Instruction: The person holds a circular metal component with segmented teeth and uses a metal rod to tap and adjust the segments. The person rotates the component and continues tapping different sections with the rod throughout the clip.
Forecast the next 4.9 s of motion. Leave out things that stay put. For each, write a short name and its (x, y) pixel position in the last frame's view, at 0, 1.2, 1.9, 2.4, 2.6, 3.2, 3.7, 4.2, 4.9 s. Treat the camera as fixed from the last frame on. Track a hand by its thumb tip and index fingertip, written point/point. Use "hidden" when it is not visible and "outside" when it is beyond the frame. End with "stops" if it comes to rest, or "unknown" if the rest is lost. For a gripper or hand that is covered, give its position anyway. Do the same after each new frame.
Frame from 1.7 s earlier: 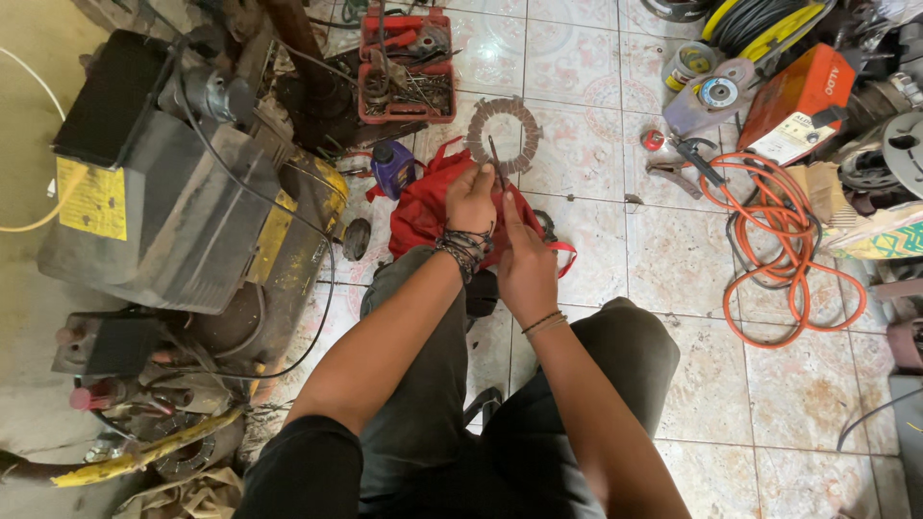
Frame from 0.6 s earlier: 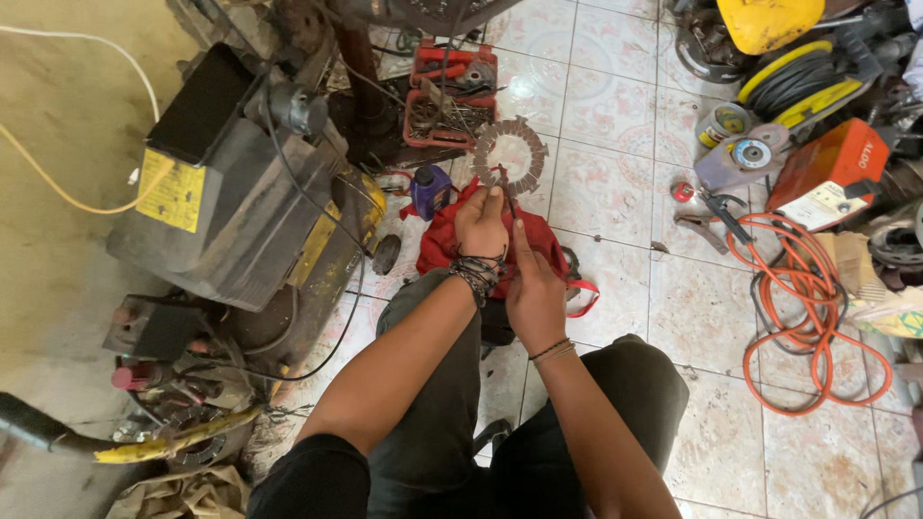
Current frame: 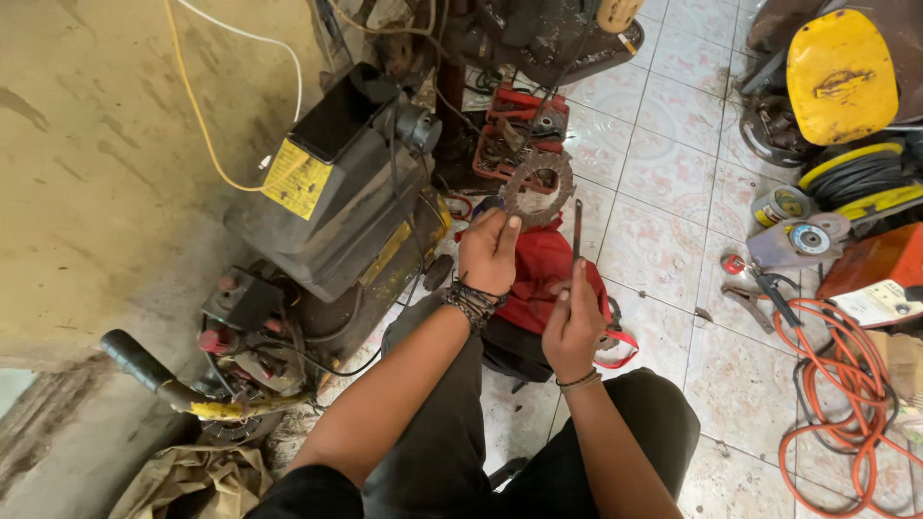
toothed metal clutch plate ring: (539, 189) (575, 196) (590, 195) (584, 190) (582, 190) (602, 207) (596, 196) stops
thin hacksaw blade: (575, 274) (596, 267) (597, 264) (593, 270) (592, 270) (605, 267) (611, 277) (602, 276) (597, 285)
left hand: (511, 210)/(508, 247) (562, 221)/(568, 239) (573, 221)/(583, 238) (569, 216)/(577, 234) (567, 214)/(577, 238) (579, 232)/(583, 253) (577, 222)/(584, 243) (568, 220)/(580, 241) (568, 215)/(581, 239)
right hand: (568, 292)/(580, 260) (584, 291)/(602, 254) (597, 301)/(597, 256) (593, 306)/(592, 260) (593, 308)/(591, 262) (604, 305)/(604, 258) (607, 316)/(612, 269) (600, 314)/(601, 267) (600, 323)/(596, 277)

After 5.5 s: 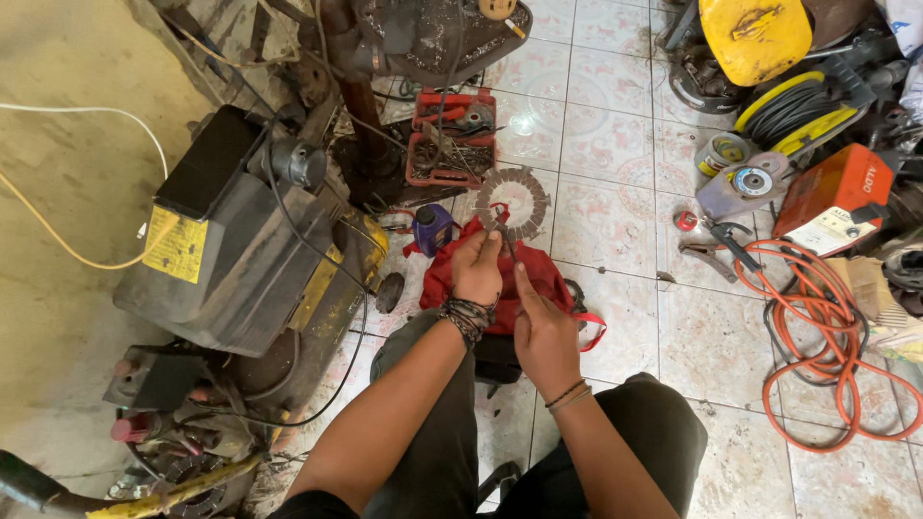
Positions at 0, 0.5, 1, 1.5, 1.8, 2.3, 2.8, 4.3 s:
toothed metal clutch plate ring: (512, 203) (523, 210) (515, 204) (526, 208) (489, 196) (489, 197) (490, 196) (502, 191)
thin hacksaw blade: (522, 275) (526, 269) (526, 271) (528, 266) (532, 285) (521, 288) (519, 289) (546, 280)
left hand: (494, 229)/(507, 253) (504, 233)/(504, 268) (501, 235)/(504, 263) (508, 239)/(515, 262) (473, 222)/(494, 237) (478, 223)/(494, 239) (476, 223)/(493, 240) (487, 227)/(502, 239)
right hand: (532, 313)/(516, 268) (533, 306)/(522, 263) (534, 311)/(522, 267) (534, 304)/(522, 261) (541, 323)/(528, 279) (530, 323)/(515, 278) (531, 323)/(513, 278) (547, 305)/(550, 265)

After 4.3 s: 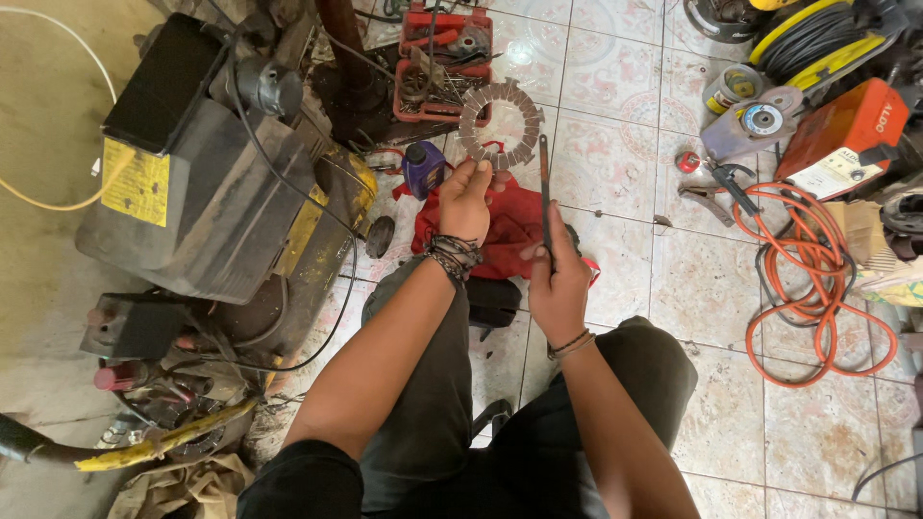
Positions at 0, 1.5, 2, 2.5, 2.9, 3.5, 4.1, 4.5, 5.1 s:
toothed metal clutch plate ring: (500, 124) (552, 188) (543, 210) (538, 211) (537, 228) (535, 221) (539, 214) (536, 240) (536, 247)
thin hacksaw blade: (547, 223) (565, 246) (572, 251) (571, 253) (580, 236) (593, 232) (581, 237) (586, 241) (590, 243)
left hand: (483, 166)/(499, 179) (535, 206)/(534, 225) (525, 194)/(523, 211) (510, 201)/(508, 213) (533, 207)/(528, 235) (529, 191)/(533, 227) (521, 189)/(528, 222) (525, 202)/(529, 202) (512, 191)/(521, 202)
right hand: (547, 250)/(551, 207) (567, 226)/(552, 224) (570, 232)/(565, 242) (570, 234)/(565, 245) (574, 232)/(569, 238) (589, 223)/(575, 217) (571, 233)/(564, 239) stops

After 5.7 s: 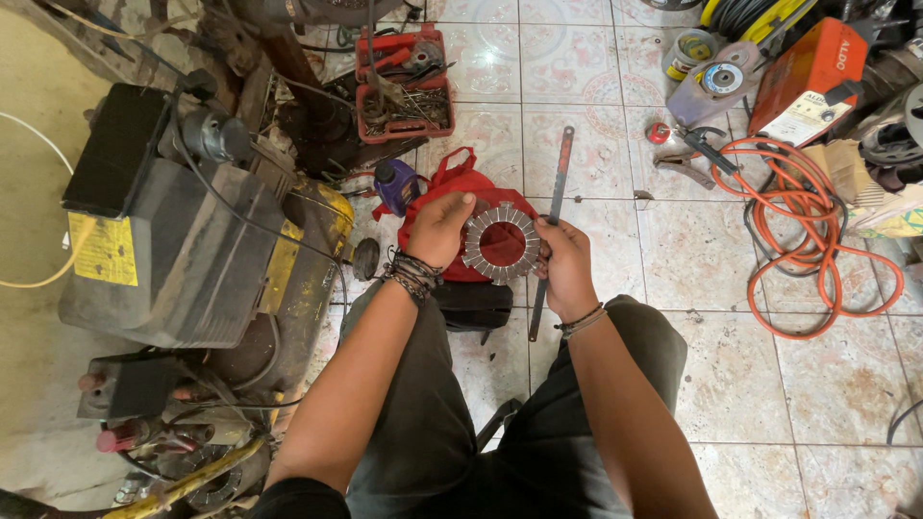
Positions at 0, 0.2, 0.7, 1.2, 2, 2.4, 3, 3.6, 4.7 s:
left hand: (471, 198)/(480, 211) (470, 201)/(480, 214) (472, 203)/(479, 215) (490, 209)/(494, 215) (498, 214)/(499, 216) (497, 218)/(496, 223) (501, 225)/(491, 227) (499, 220)/(489, 230) (500, 217)/(489, 232)

